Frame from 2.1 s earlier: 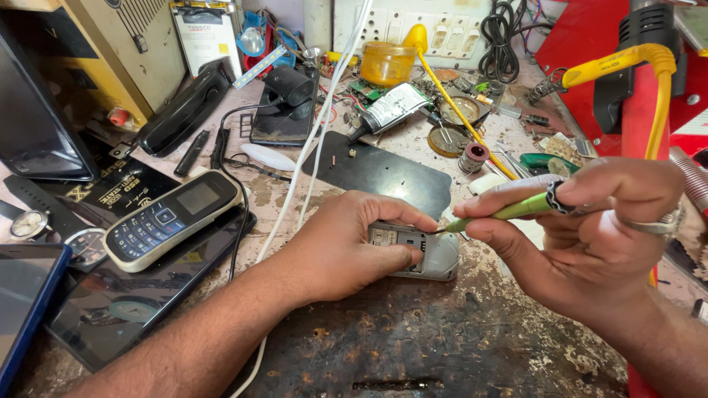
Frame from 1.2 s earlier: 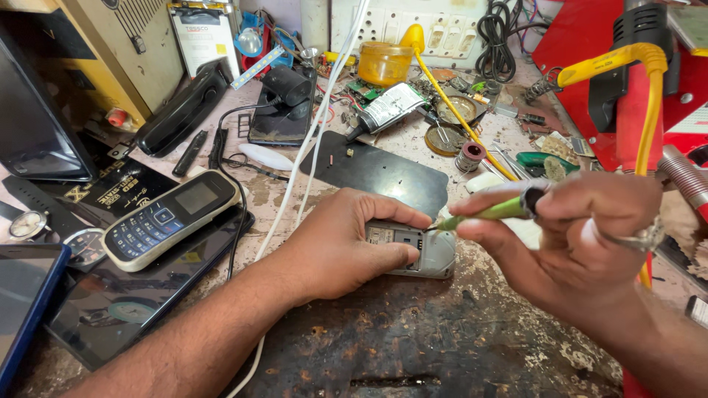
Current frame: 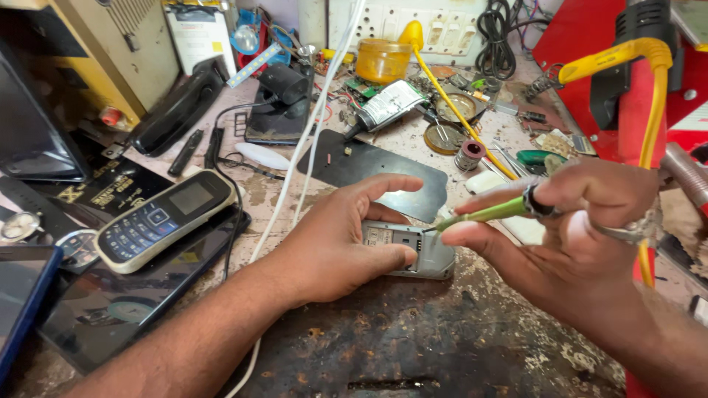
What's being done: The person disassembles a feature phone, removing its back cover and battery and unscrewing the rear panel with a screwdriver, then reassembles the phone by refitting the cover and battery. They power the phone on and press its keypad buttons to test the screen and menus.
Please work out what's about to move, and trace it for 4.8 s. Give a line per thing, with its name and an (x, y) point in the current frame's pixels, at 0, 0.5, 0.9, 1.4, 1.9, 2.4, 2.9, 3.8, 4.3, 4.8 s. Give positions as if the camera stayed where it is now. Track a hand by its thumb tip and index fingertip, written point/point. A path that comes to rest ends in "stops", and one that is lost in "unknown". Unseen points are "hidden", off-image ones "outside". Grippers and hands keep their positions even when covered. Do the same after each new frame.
white feature phone with gold keypad and grey back: (404, 251) (403, 252) (403, 252) (404, 250) (409, 241) (366, 196) (380, 189) (424, 205) (441, 231) (432, 256)
green screwdriver: (490, 212) (492, 207) (483, 208) (474, 204) (477, 194) (456, 163) (423, 155) stops
left hand: (408, 261)/(419, 186) (407, 260)/(413, 178) (408, 260)/(415, 173) (416, 254)/(420, 181) (413, 243)/(411, 187) (375, 176)/(364, 174) (365, 168)/(390, 152) (447, 249)/(445, 150) (399, 215)/(392, 157) (219, 219)/(202, 181)
right hand: (460, 235)/(528, 186) (454, 228)/(543, 176) (463, 243)/(475, 215) (459, 227)/(517, 183) (475, 198)/(520, 146) (453, 182)/(476, 179) (482, 208)/(505, 189) (454, 207)/(445, 171) (464, 197)/(435, 186) (438, 215)/(429, 203)

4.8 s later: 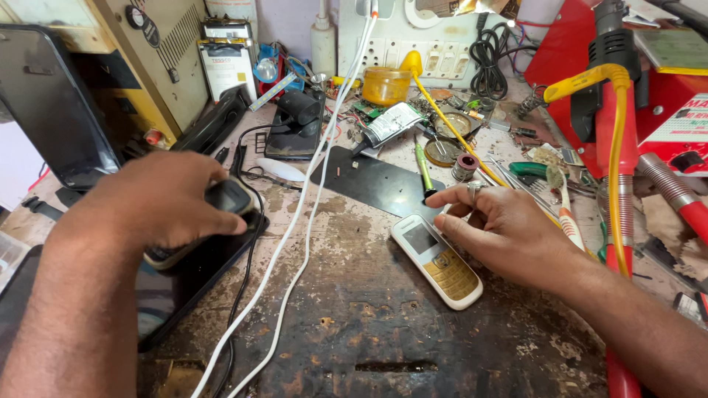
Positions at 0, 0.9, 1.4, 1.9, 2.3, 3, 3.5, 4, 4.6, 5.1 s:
dark blue feature phone with cream rim: (202, 221) (419, 195) (424, 191) (420, 194) (424, 182) (444, 185) (428, 187) (438, 190) stops
left hand: (239, 226)/(224, 193) (404, 208)/(377, 125) (407, 205)/(385, 120) (402, 207)/(394, 133) (403, 196)/(389, 122) (422, 218)/(409, 126) (412, 202)/(397, 135) (421, 211)/(401, 133) stops
right hand: (441, 223)/(433, 212) (448, 211)/(417, 195) (447, 207)/(420, 200) (460, 187)/(440, 167) (438, 223)/(420, 197) (452, 206)/(432, 192) (428, 254)/(418, 188) (434, 248)/(422, 199) (438, 249)/(422, 215) (439, 247)/(423, 204)

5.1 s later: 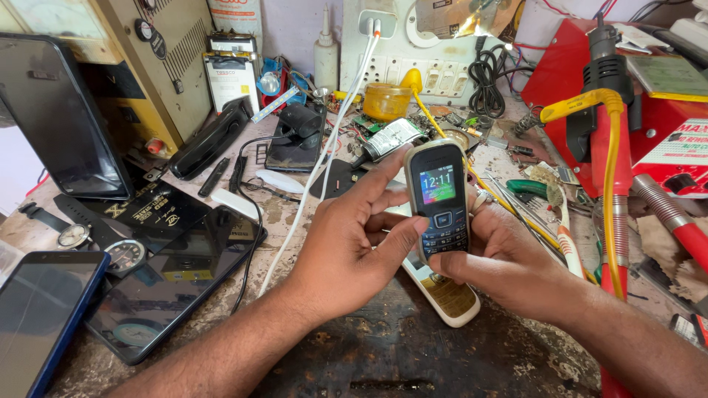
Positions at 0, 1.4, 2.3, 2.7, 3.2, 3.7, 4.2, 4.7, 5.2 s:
dark blue feature phone with cream rim: (440, 203) (440, 189) (428, 194) (431, 193) (435, 191) (433, 192) (438, 192) (435, 195) (430, 195)
left hand: (417, 227)/(400, 146) (406, 239)/(410, 150) (404, 244)/(432, 177) (412, 246)/(436, 174) (410, 244)/(428, 164) (406, 242)/(433, 166) (416, 242)/(431, 157) (411, 236)/(433, 172) (409, 240)/(436, 176)
right hand: (437, 262)/(421, 218) (464, 211)/(434, 198) (440, 248)/(426, 186) (443, 252)/(431, 190) (445, 248)/(434, 192) (442, 254)/(431, 195) (446, 233)/(431, 199) (446, 240)/(428, 202) (455, 247)/(422, 205)

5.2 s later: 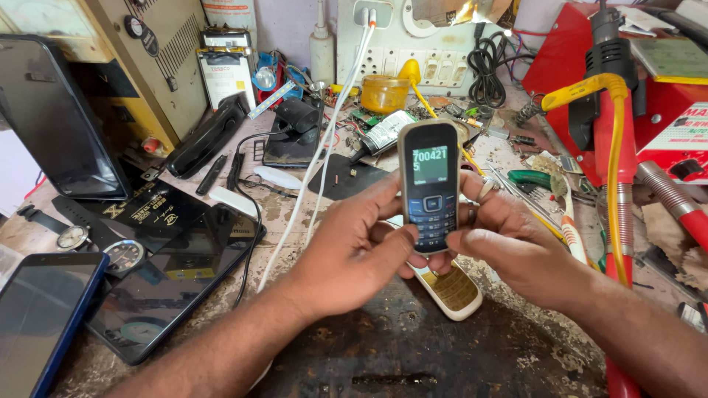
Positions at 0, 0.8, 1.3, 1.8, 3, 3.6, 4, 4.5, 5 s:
dark blue feature phone with cream rim: (430, 188) (428, 190) (428, 191) (426, 194) (425, 198) stops
left hand: (410, 234)/(437, 170) (410, 238)/(432, 170) (407, 231)/(429, 177) (406, 224)/(431, 190) (417, 223)/(429, 191) (413, 226)/(422, 184) (415, 227)/(422, 180) (413, 222)/(417, 176) (412, 231)/(420, 184)
right hand: (457, 240)/(423, 198) (457, 240)/(425, 196) (452, 241)/(425, 191) (448, 242)/(426, 195) (445, 237)/(423, 201) (440, 239)/(418, 204) stops

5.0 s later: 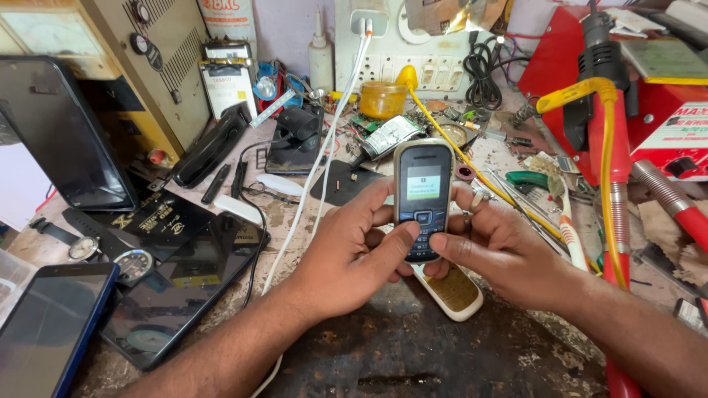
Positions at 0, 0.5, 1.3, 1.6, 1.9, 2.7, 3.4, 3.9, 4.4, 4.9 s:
dark blue feature phone with cream rim: (423, 202) (425, 203) (426, 203) (426, 203) (428, 203) (440, 209) (441, 214) (445, 213) (441, 212) (441, 203)
left hand: (414, 233)/(420, 187) (415, 232)/(419, 186) (415, 232)/(420, 181) (415, 232)/(420, 180) (418, 231)/(425, 184) (427, 240)/(430, 184) (426, 242)/(431, 183) (432, 247)/(438, 187) (426, 242)/(435, 188) (208, 102)/(175, 70)
right hand: (440, 241)/(418, 204) (445, 241)/(423, 201) (444, 242)/(425, 203) (444, 241)/(423, 200) (439, 236)/(420, 212) (451, 228)/(431, 222) (448, 230)/(428, 220) (453, 227)/(435, 216) (450, 228)/(429, 226) (446, 217)/(428, 214)

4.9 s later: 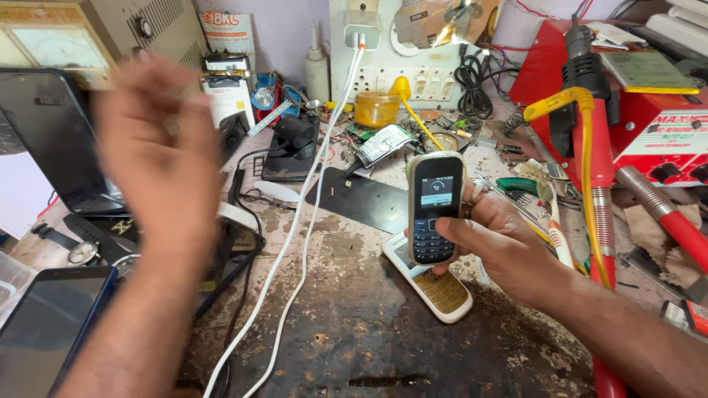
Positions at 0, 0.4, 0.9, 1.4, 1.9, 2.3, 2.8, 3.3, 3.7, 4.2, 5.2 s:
left hand: (207, 111)/(176, 81) (145, 150)/(25, 143) (232, 147)/(115, 95) (109, 215)/(84, 181) (117, 228)/(89, 199) (130, 230)/(121, 229) (139, 214)/(130, 215) (147, 237)/(69, 195) (143, 228)/(64, 180) (143, 226)/(107, 230) (178, 240)/(116, 211)
right hand: (440, 223)/(422, 220) (434, 223)/(418, 220) (438, 218)/(422, 209) (431, 219)/(414, 210) (430, 219)/(415, 213) (425, 227)/(413, 218) (429, 227)/(417, 217) stops

